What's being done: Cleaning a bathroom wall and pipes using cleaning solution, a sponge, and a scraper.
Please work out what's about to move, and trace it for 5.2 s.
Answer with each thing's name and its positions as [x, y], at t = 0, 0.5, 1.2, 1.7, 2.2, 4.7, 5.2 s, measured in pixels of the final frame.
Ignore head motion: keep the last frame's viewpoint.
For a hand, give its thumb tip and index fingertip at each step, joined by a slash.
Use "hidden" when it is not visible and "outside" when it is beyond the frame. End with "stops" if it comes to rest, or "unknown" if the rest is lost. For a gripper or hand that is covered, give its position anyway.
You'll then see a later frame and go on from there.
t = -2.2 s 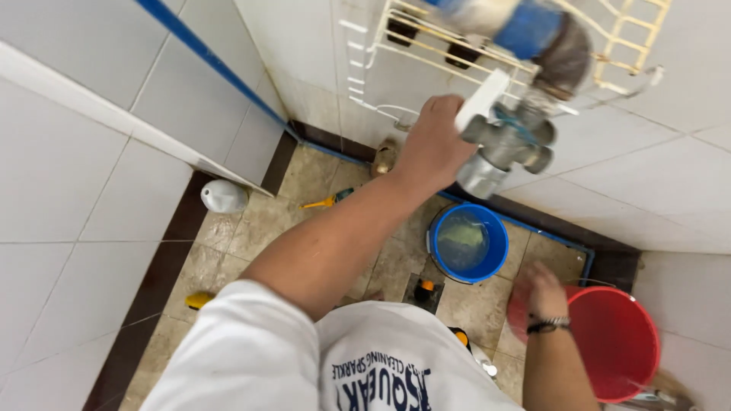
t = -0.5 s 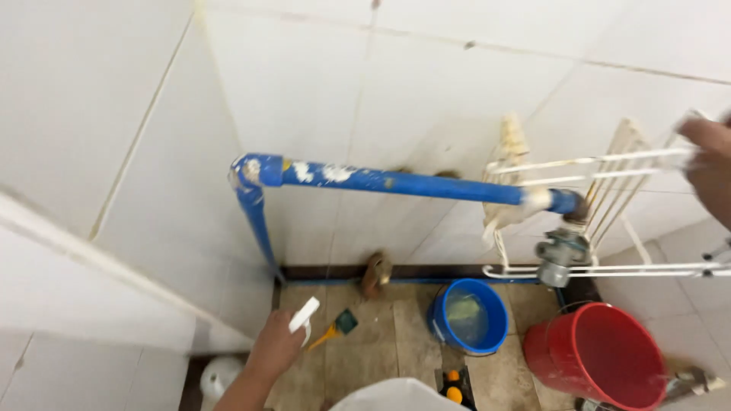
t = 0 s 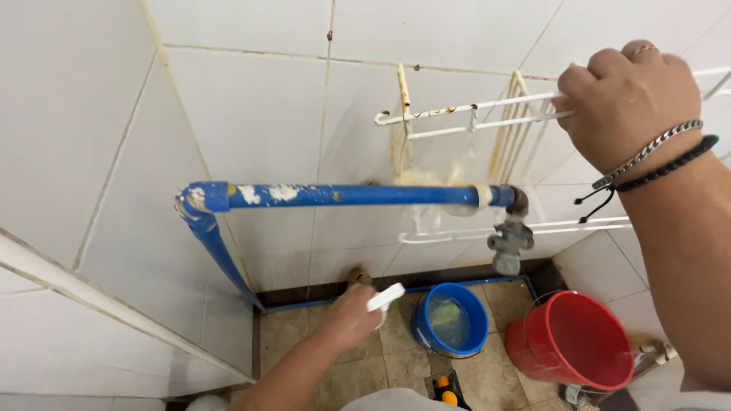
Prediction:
white wire shower rack: [514, 154] [496, 177] [505, 151] [479, 184] [510, 209] hidden hidden
spray bottle of yellow cleaner: [380, 304] [434, 273] [433, 265] [434, 284] hidden [376, 284] [380, 297]
left hand: [379, 310]/[373, 302] [434, 277]/[427, 264] [436, 248]/[432, 234] [440, 252]/[438, 232] [450, 227]/[439, 208] [379, 292]/[368, 281] [390, 305]/[370, 287]
right hand: [569, 97]/[581, 92] [547, 178]/[565, 172] [583, 205]/[570, 175] [550, 183]/[546, 200] [583, 170]/[576, 166] [587, 240]/[591, 231] [454, 326]/[452, 297]

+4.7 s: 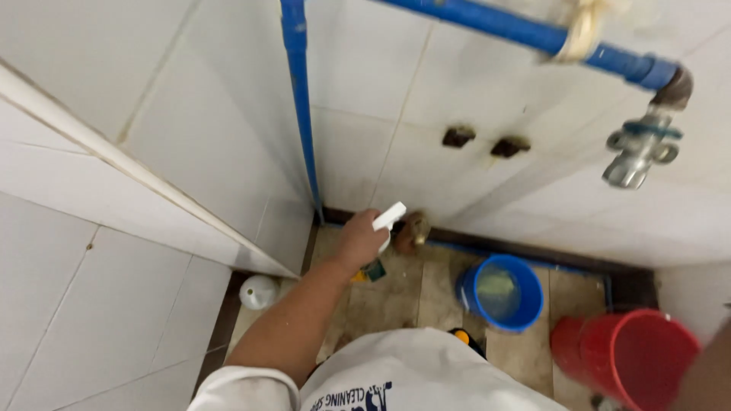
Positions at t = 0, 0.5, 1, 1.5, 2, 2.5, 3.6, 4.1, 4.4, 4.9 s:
spray bottle of yellow cleaner: [386, 224] [386, 237] [485, 210] [497, 201] [472, 197] [487, 211] [488, 158] [445, 133] [485, 140] [488, 203]
left hand: [385, 231]/[380, 218] [393, 248]/[380, 225] [502, 226]/[459, 178] [530, 200]/[476, 152] [378, 240]/[343, 214] [244, 345]/[215, 339] [166, 373]/[160, 363] unknown
right hand: [675, 256]/[690, 246] [461, 293]/[470, 263] [456, 234]/[471, 199] [467, 208]/[464, 181] [470, 176]/[478, 155] [488, 183]/[499, 166] [494, 128]/[514, 115] [444, 95]/[464, 76] [504, 98]/[529, 86] [489, 176]/[501, 163]

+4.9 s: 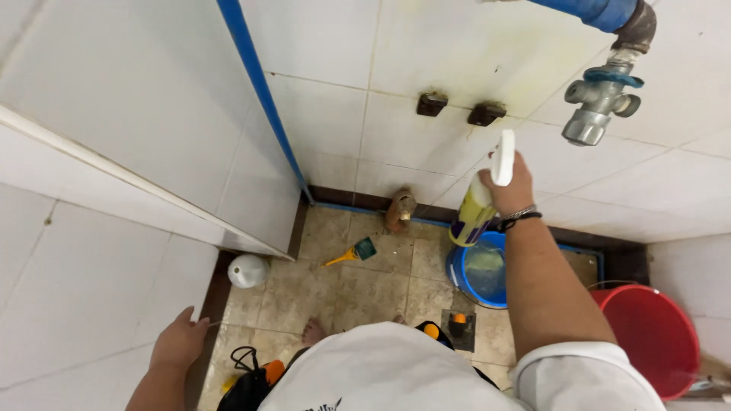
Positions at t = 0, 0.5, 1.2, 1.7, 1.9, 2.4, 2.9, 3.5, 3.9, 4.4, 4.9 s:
spray bottle of yellow cleaner: [479, 202] [460, 232] [452, 263] [419, 250] [391, 254] [360, 242] [349, 241] [323, 241] [351, 249] [399, 285] [447, 298]
left hand: [204, 322]/[187, 309] [223, 361]/[204, 349] [185, 366]/[165, 356] [144, 370]/[128, 358] [140, 371]/[126, 356] [137, 373]/[123, 357] [135, 372]/[123, 357] [121, 385]/[110, 371] [162, 373]/[153, 355] [406, 323]/[409, 306] [516, 342]/[490, 338]
right hand: [480, 172]/[494, 157] [458, 205]/[468, 194] [447, 229]/[457, 219] [425, 220]/[437, 210] [390, 221]/[400, 212] [361, 212]/[370, 202] [338, 216]/[349, 203] [309, 227]/[317, 205] [343, 245]/[349, 232] [382, 285]/[383, 264] [420, 304]/[417, 280]

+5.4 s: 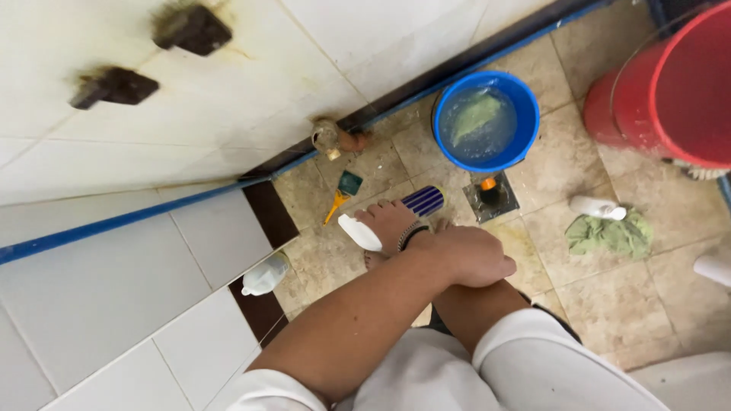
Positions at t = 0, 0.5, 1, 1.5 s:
spray bottle of yellow cleaner: [394, 215] [374, 201] [413, 164] [410, 160]
left hand: [501, 264]/[482, 263] [424, 221]/[422, 223] [333, 226]/[332, 229] [336, 220]/[332, 218]
right hand: [375, 239]/[358, 212] [376, 210]/[383, 198] [410, 168]/[416, 164] [434, 163]/[431, 147]

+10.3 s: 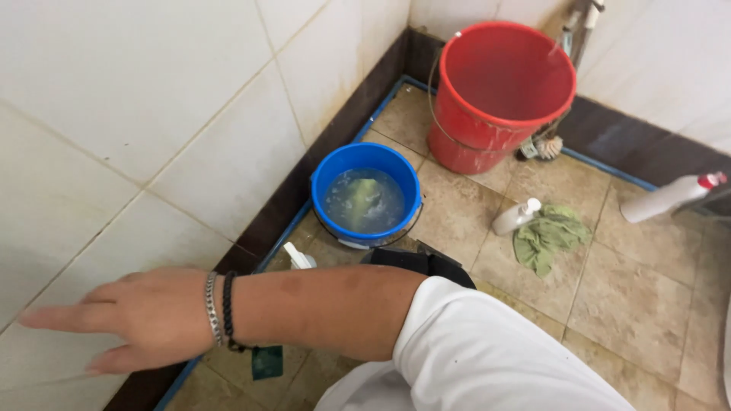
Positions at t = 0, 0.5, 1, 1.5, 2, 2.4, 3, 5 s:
right hand: [99, 375]/[30, 323] [126, 299]/[114, 279] [127, 189]/[47, 90] outside unknown

